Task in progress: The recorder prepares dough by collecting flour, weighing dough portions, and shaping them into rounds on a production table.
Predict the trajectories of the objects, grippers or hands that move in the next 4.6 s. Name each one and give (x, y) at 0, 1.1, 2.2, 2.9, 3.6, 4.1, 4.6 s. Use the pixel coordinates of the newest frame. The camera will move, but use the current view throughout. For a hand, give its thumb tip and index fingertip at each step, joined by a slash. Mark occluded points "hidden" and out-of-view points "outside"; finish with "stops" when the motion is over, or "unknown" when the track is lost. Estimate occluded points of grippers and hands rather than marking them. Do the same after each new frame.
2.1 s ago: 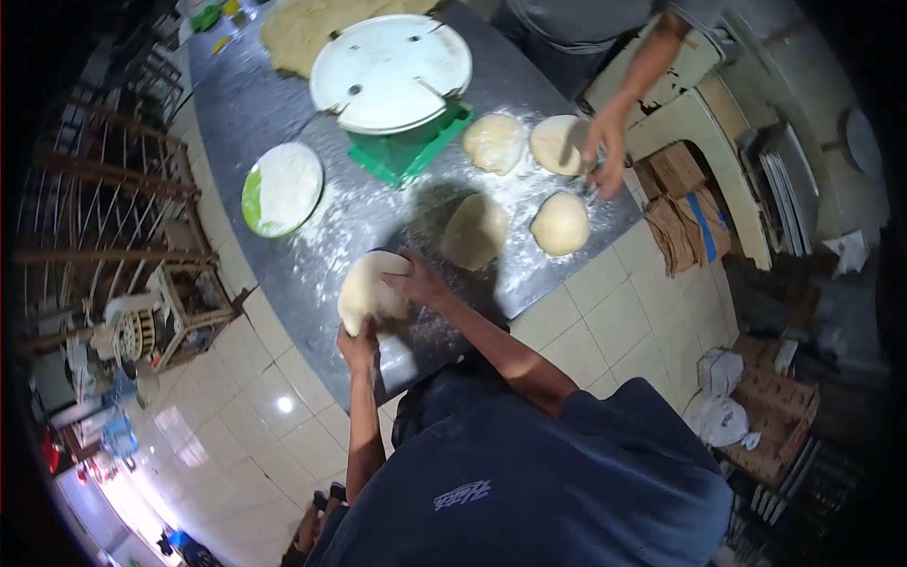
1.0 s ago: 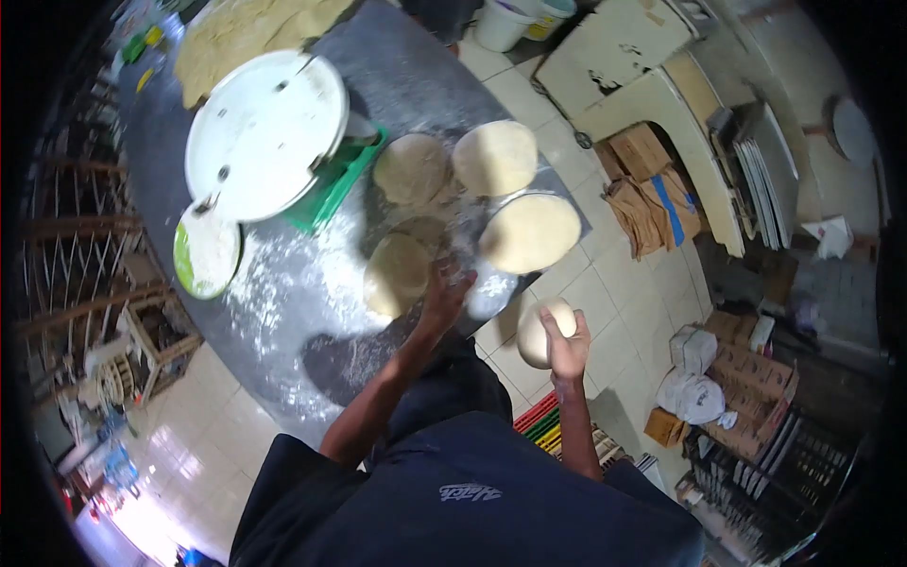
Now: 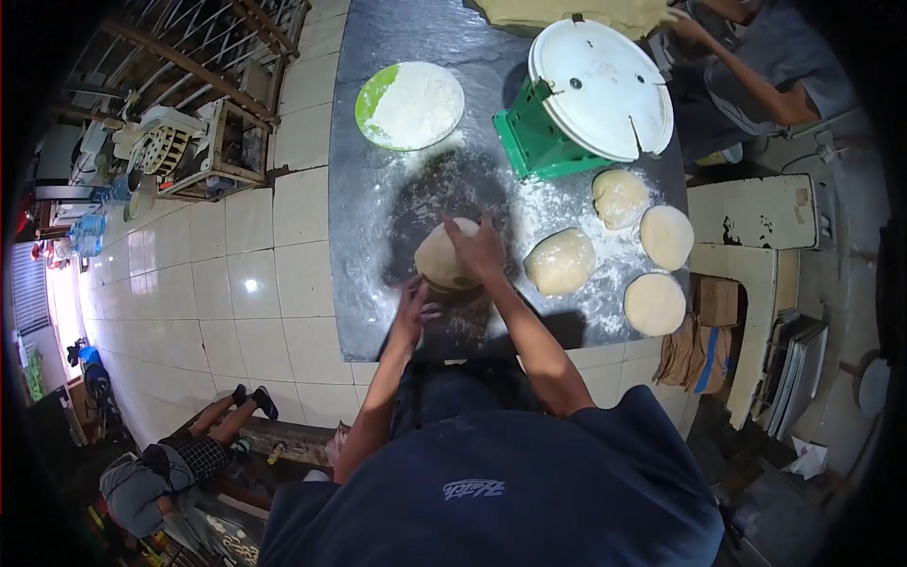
round dough portion: (451, 257) (421, 206) (481, 284) (432, 271) (434, 277) (428, 270) (426, 266)
left hand: (418, 286)/(415, 276) (387, 290)/(377, 281) (406, 283)/(396, 274) (416, 264)/(408, 247) (460, 292)/(468, 268) (431, 290)/(440, 257) (455, 284)/(463, 245)
right hand: (455, 220)/(474, 222) (398, 211)/(402, 180) (466, 285)/(487, 285) (451, 253)/(463, 240) (433, 277)/(437, 256) (382, 299)/(389, 264) (420, 278)/(413, 262)

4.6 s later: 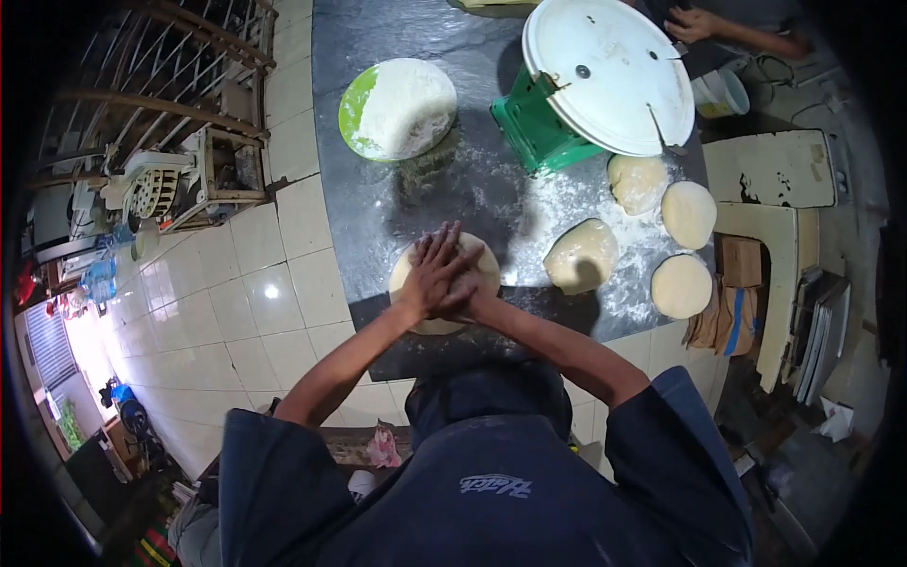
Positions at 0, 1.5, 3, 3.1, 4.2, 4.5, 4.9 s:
round dough portion: (444, 282) (676, 228) (677, 144) stops
floury dough portion: (638, 181) (638, 181) (466, 255) (462, 255) (465, 254) (471, 243) (466, 239)
left hand: (476, 292)/(480, 250) (667, 222)/(642, 203) (419, 264)/(405, 248) (430, 255)/(419, 237) (495, 231)/(493, 191) (486, 240)/(474, 198) (479, 236)/(466, 202)
right hand: (439, 289)/(429, 272) (700, 227)/(691, 214) (485, 241)/(502, 237) (472, 242)/(483, 239) (457, 247)/(439, 212) (460, 256)/(454, 215) (478, 246)/(474, 208)

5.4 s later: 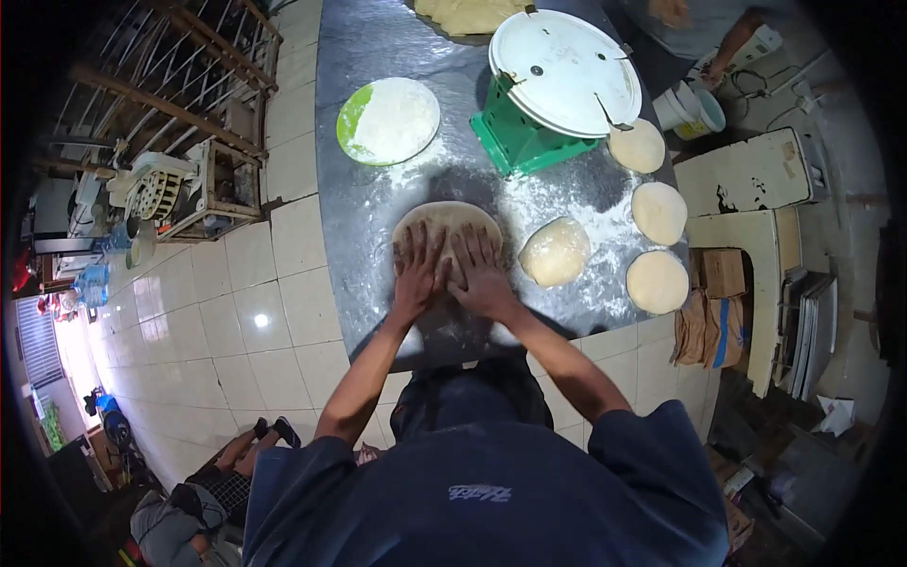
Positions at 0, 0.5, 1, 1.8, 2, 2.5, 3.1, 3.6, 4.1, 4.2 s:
floury dough portion: (448, 248) (439, 255) (570, 212) (584, 191) stops
oval dough portion: (554, 251) (554, 251) (554, 251) (553, 256) (555, 259) (540, 258) (523, 213) (507, 254) (497, 268) (497, 263)
left hand: (446, 264)/(440, 232) (416, 261)/(407, 271) (532, 208)/(516, 193) (497, 194)/(474, 181) (539, 282)/(527, 270) (509, 264)/(498, 242) (459, 256)/(443, 246) (479, 273)/(466, 252) (451, 273)/(440, 267) (461, 265)/(447, 262)
right hand: (456, 276)/(465, 239) (470, 241)/(465, 237) (619, 192)/(612, 182) (557, 236)/(572, 233) (566, 249)/(564, 245) (569, 242)/(573, 235) (497, 238)/(506, 230) (529, 236)/(544, 223) (499, 248)/(516, 234) (505, 248)/(525, 236)

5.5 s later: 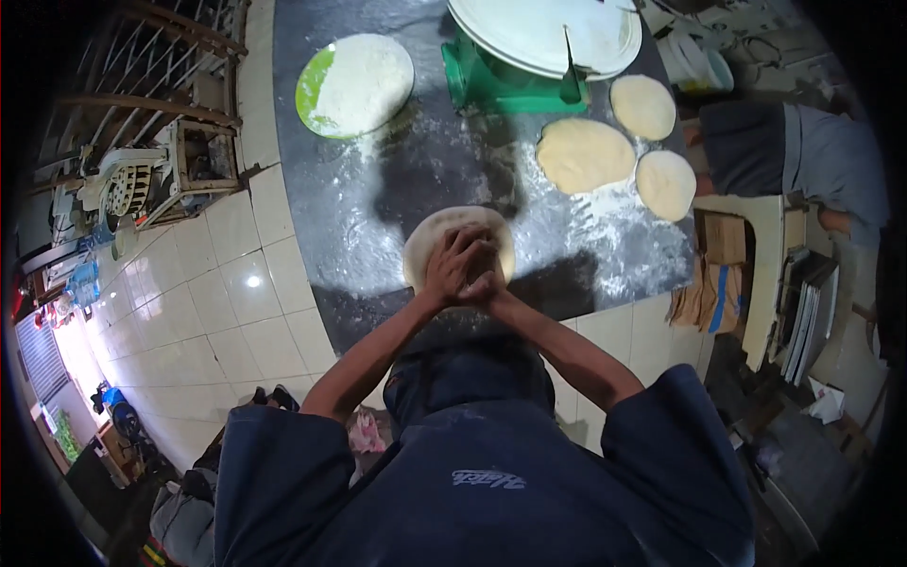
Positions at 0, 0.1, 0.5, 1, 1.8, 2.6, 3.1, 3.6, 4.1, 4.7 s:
oval dough portion: (458, 252) (462, 254) (459, 255) (452, 253) (451, 252) (465, 241) (474, 253) (554, 262) (664, 262) (653, 256)
left hand: (489, 283)/(494, 255) (483, 284)/(488, 253) (465, 263)/(466, 218) (493, 234)/(495, 199) (509, 262)/(516, 226) (470, 252)/(467, 218) (464, 257)/(445, 225) (501, 267)/(473, 257) (534, 239)/(524, 217) (284, 302)/(277, 296)
right hand: (448, 269)/(451, 247) (443, 281)/(445, 255) (430, 279)/(416, 241) (461, 248)/(457, 209) (484, 267)/(492, 224) (473, 263)/(486, 229) (500, 245)/(524, 226) (587, 260)/(585, 242) (647, 250)/(682, 253) (570, 206)/(611, 201)

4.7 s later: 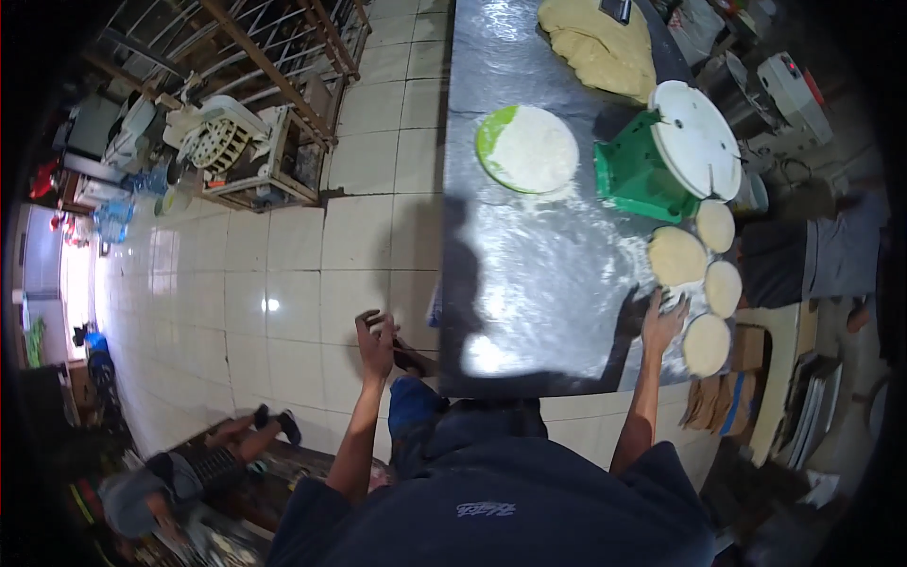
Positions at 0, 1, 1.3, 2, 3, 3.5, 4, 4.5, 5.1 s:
green plate of flour: (527, 149) (527, 149) (527, 149) (527, 149) (540, 155) (447, 132) (409, 167) (412, 146) (405, 131)
metal dough scraper: (615, 9) (615, 9) (634, 26) (608, 9) (633, 184) (589, 189) (578, 179) (601, 161) (558, 149)
left hand: (391, 319)/(379, 311) (343, 168)/(341, 164) (330, 146)/(328, 148) (362, 92)/(363, 94) (498, 128)/(498, 133) (393, 116)/(408, 124) (368, 165)/(376, 166) (373, 141)/(387, 149) (374, 128)/(383, 134)
right hand: (662, 297)/(688, 298) (607, 36)/(617, 41) (638, 31)/(654, 37) (605, 19)/(623, 37) (630, 184)/(644, 187) (586, 203)/(603, 209) (567, 189)/(588, 201) (596, 158)/(616, 169) (563, 161)/(578, 168)

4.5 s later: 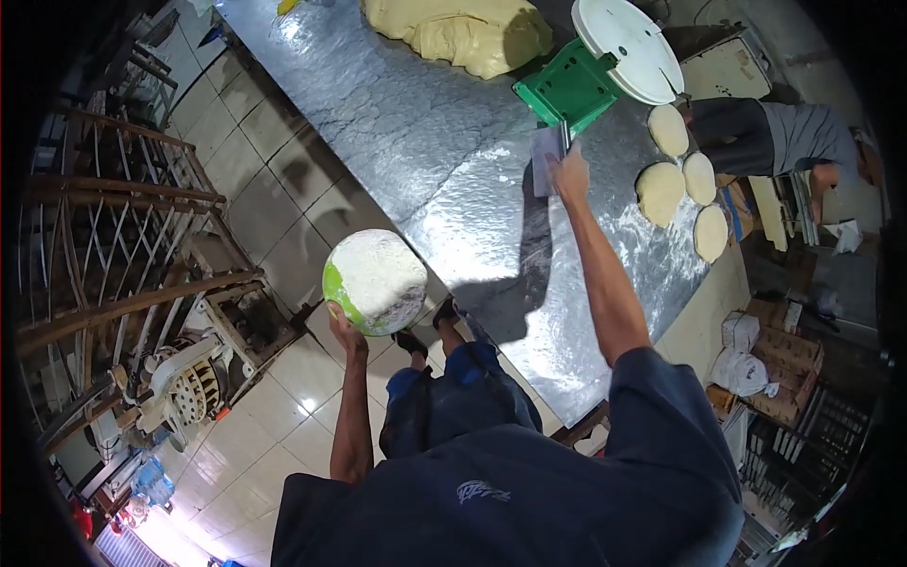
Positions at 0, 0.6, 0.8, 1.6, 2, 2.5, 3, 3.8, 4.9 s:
green plate of flour: (374, 282) (352, 272) (373, 283) (415, 336) (434, 351) (424, 337) (430, 348) (475, 389) (498, 420)
metal dough scraper: (548, 156) (503, 172) (461, 232) (478, 314) (486, 334) (483, 319) (609, 204) (627, 292) (706, 272)
left hand: (331, 303)/(342, 291) (317, 289)/(322, 278) (328, 308)/(334, 297) (365, 347)/(375, 333) (380, 370)/(382, 351) (368, 359)/(367, 342) (371, 374)/(377, 357) (423, 401)/(422, 385) (449, 443)/(447, 425)
right hand: (539, 155)/(561, 148) (514, 182)/(529, 174) (472, 230)/(485, 217) (489, 295)/(506, 281) (501, 321)/(510, 312) (489, 305)/(492, 290) (599, 215)/(612, 201) (602, 288)/(615, 283) (691, 264)/(703, 264)

